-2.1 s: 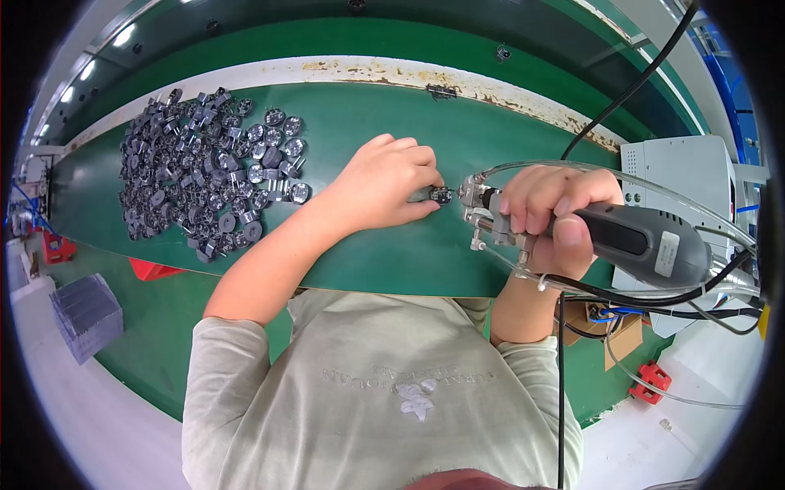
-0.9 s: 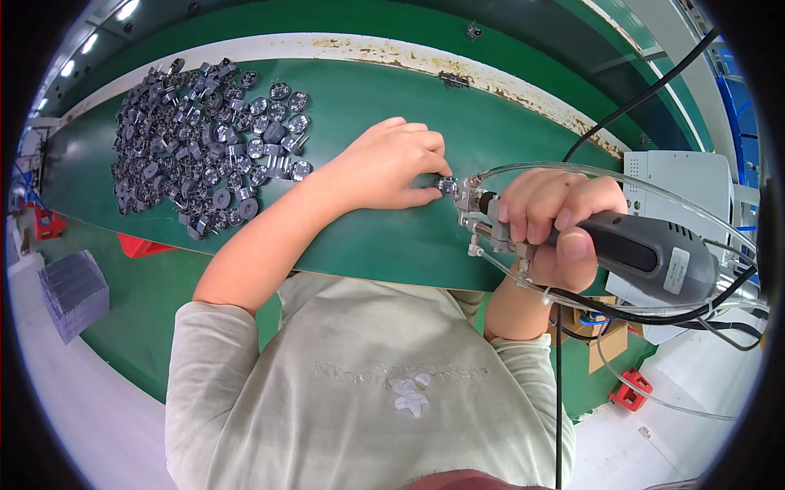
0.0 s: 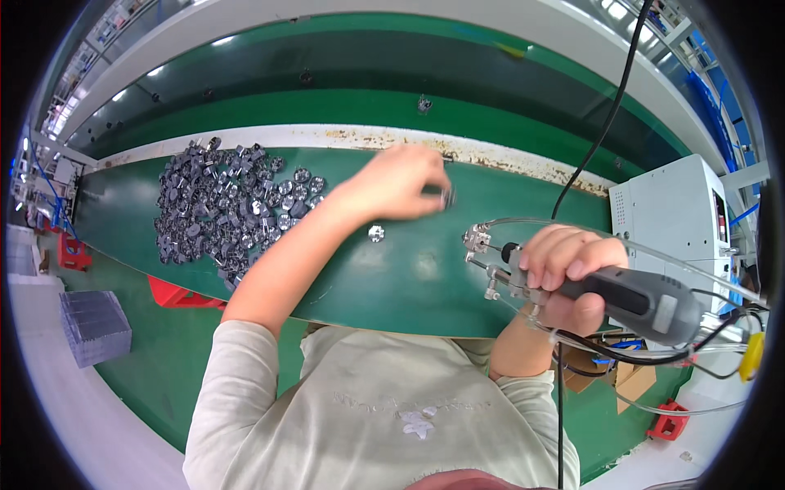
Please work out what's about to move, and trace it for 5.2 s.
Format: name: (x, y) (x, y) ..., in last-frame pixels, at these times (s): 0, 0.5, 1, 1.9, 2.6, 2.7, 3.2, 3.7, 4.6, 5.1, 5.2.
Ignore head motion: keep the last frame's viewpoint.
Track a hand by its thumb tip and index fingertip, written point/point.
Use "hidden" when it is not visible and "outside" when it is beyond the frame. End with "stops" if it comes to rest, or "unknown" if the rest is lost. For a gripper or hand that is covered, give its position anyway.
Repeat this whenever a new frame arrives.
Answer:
grey electric screwdriver: (613, 293) (599, 258) (576, 250) (587, 258) (568, 266) (569, 269) (562, 272) (550, 258) (580, 258) stops
small round black plug insert: (446, 196) (432, 81) stops
small round black plug insert: (424, 104) (430, 148) (436, 242) (425, 247) (435, 244) (436, 244) (433, 245) (438, 250) (389, 89) stops
small round black plug insert: (377, 233) (377, 233) (377, 233) (377, 233) (377, 233) (377, 233) (377, 233) (377, 233) (377, 233) (443, 240) (440, 240)
left hand: (437, 205)/(444, 189) (427, 156)/(427, 134) (434, 258)/(440, 241) (439, 256)/(441, 238) (440, 259)/(448, 243) (441, 260)/(449, 245) (441, 260)/(449, 245) (441, 262)/(447, 250) (412, 239)/(423, 225) (447, 253)/(448, 228) (440, 254)/(442, 233)
right hand: (579, 310)/(572, 265) (531, 247)/(550, 233) (505, 248)/(533, 238) (530, 260)/(541, 240) (507, 275)/(525, 254) (508, 277)/(526, 254) (510, 278)/(519, 259) (477, 278)/(499, 254) (514, 255)/(538, 236) (537, 260)/(548, 242) (529, 259)/(544, 243)

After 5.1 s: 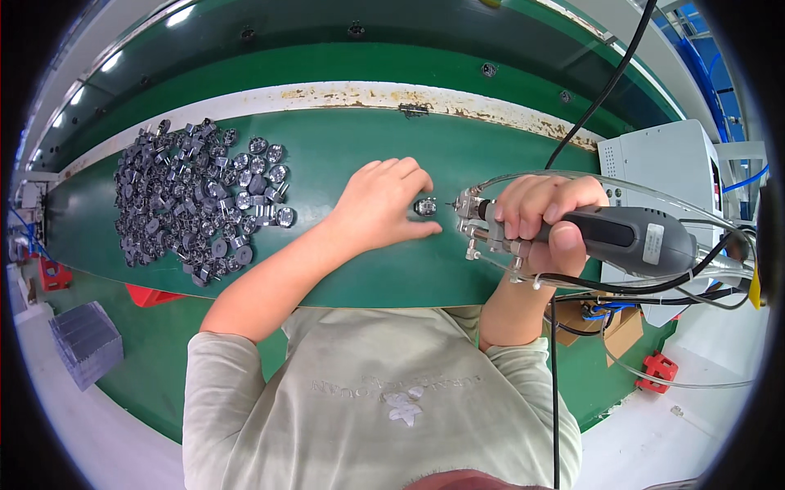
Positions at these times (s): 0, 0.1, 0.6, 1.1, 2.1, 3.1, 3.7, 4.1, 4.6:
grey electric screwdriver: (604, 233) (599, 231) (588, 228) (578, 227) (592, 254) (581, 224) (563, 198) (592, 241) (573, 239)
left hand: (428, 217)/(429, 189) (422, 219)/(423, 195) (416, 219)/(419, 200) (415, 220)/(420, 199) (421, 217)/(420, 210) (413, 221)/(420, 197) stops
right hand: (546, 237)/(554, 213) (536, 235)/(549, 213) (516, 225)/(535, 207) (503, 223)/(525, 207) (556, 282)/(559, 233) (537, 228)/(538, 212) (491, 194)/(498, 188) (547, 254)/(546, 222) (520, 254)/(524, 218)

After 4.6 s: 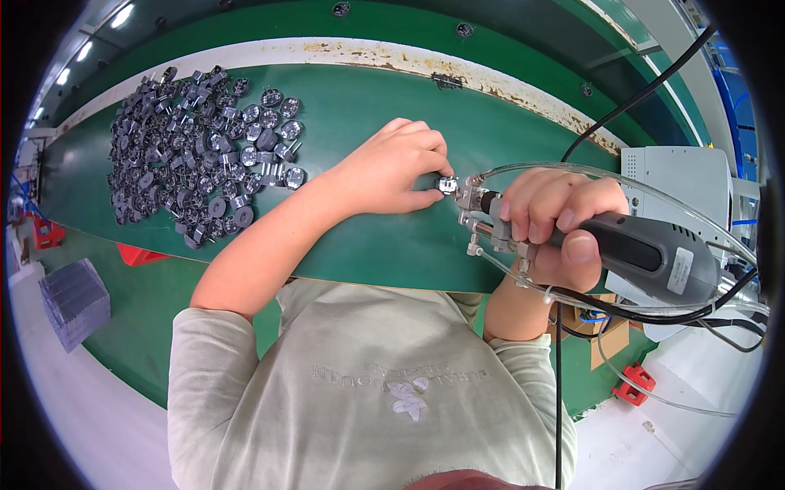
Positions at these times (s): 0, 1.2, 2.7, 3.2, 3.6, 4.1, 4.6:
grey electric screwdriver: (623, 247) (626, 268) (640, 250) (637, 238) (639, 228) (642, 245) (630, 246)
small round black plug insert: (464, 29) (464, 29) (392, 14) hidden hidden hidden (338, 155)
small round black plug insert: (586, 88) (586, 88) (586, 88) (553, 24) (490, 28) (395, 51) (304, 91)
left hand: (434, 195)/(443, 178) (446, 196)/(451, 183) (401, 34)/(392, 4) (517, 48)/(493, 27) (499, 36)/(488, 28) (368, 135)/(360, 123) (430, 195)/(444, 167)
right hand: (574, 255)/(572, 215) (598, 286)/(592, 236) (591, 241)/(602, 213) (588, 192)/(604, 201) (579, 188)/(610, 196) (588, 238)/(595, 213) (582, 252)/(577, 214)

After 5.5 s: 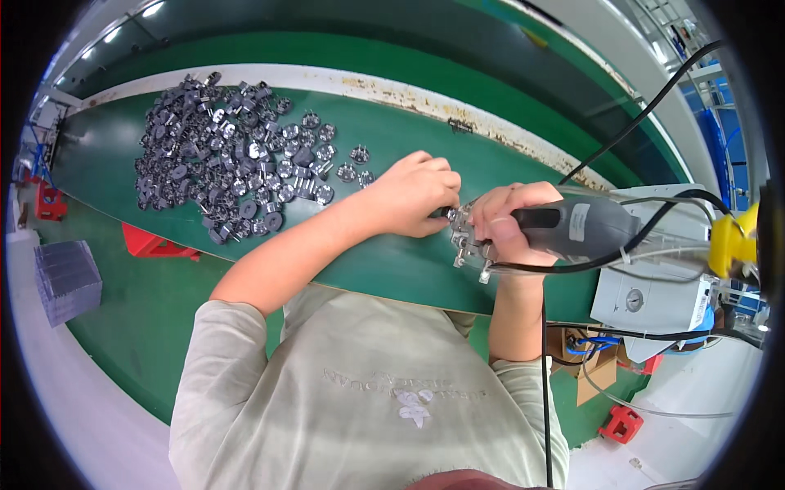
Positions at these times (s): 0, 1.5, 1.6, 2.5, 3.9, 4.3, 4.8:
grey electric screwdriver: (558, 224) (614, 237) (613, 238) (600, 240) stops
small round black plug insert: (450, 214) (412, 38) stops
small round black plug insert: hidden (449, 197) (449, 197) (455, 214) stops
left hand: (438, 223)/(447, 209) (447, 215)/(456, 190) (445, 215)/(453, 190) (444, 224)/(454, 207) (443, 224)/(454, 198) (441, 223)/(451, 204) (444, 222)/(451, 206)
right hand: (477, 225)/(513, 204) (555, 208)/(594, 206) (553, 208)/(592, 206) (537, 216)/(575, 209) (570, 231)/(588, 212) (549, 228)/(582, 213) (548, 227)/(581, 213)

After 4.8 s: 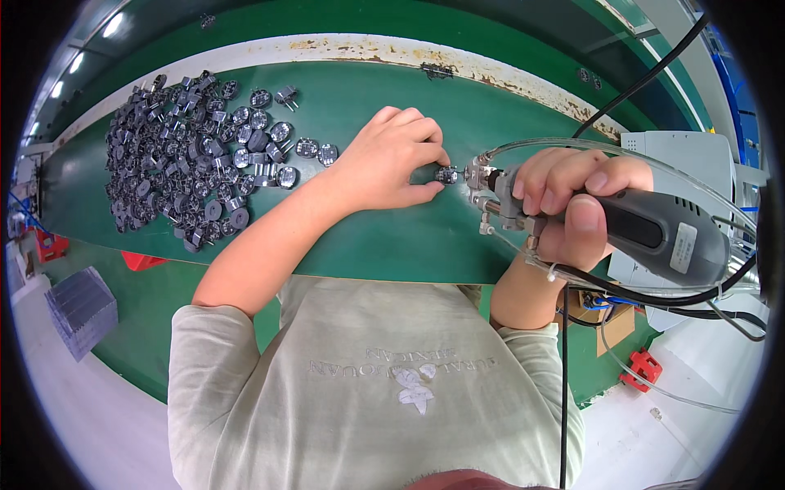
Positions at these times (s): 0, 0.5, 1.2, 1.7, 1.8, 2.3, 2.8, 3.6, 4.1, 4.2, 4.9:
grey electric screwdriver: (630, 225) (629, 222) (608, 210) (631, 233) (626, 235) (622, 238) (618, 249) (633, 266) (636, 267) (637, 269) (640, 263)
right hand: (558, 203)/(601, 178) (557, 199)/(603, 176) (533, 193)/(568, 176) (570, 226)/(596, 190) (555, 226)/(587, 190) (555, 232)/(587, 190) (573, 255)/(578, 199) (598, 289)/(612, 224) (603, 292)/(626, 225) (607, 292)/(629, 225) (611, 286)/(624, 214)

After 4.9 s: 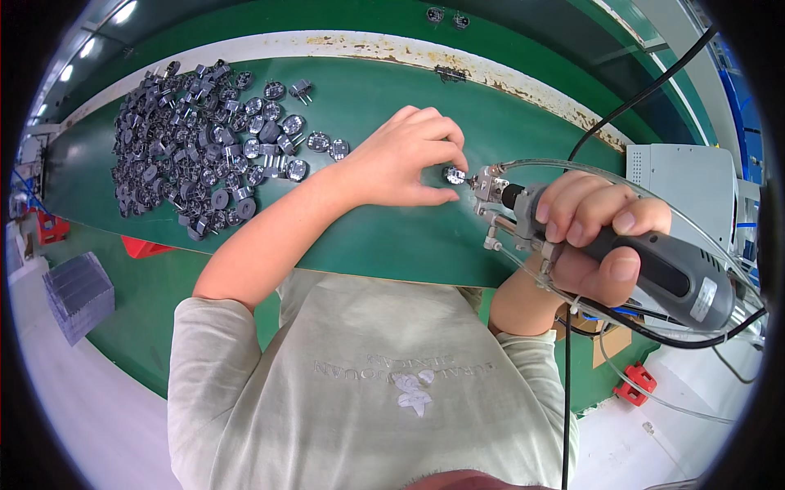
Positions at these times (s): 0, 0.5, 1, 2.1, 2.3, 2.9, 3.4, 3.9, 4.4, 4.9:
grey electric screwdriver: (644, 265) (631, 243) (615, 242) (651, 230) (662, 245) (638, 239) (630, 233) (629, 236) (601, 227) (632, 253)
small round black plug insert: (455, 175) (453, 172) (450, 174) outside outside outside outside outside outside hidden
small round black plug insert: hidden hidden hidden (377, 10) (451, 145) (449, 183) stops
left hand: (444, 192)/(451, 172) (440, 185)/(452, 164) (442, 184)/(449, 167) (380, 22)/(383, 6) (434, 148)/(451, 128) (437, 195)/(444, 174) (437, 195)/(444, 175) (439, 195)/(446, 175) (441, 196)/(443, 177) (436, 193)/(449, 174)
right hand: (616, 287)/(628, 218) (580, 258)/(601, 200) (557, 223)/(569, 190) (602, 208)/(626, 192) (626, 232)/(636, 204) (568, 219)/(597, 196) (555, 217)/(587, 191) (560, 221)/(587, 193) (498, 207)/(542, 188) (583, 254)/(586, 211)

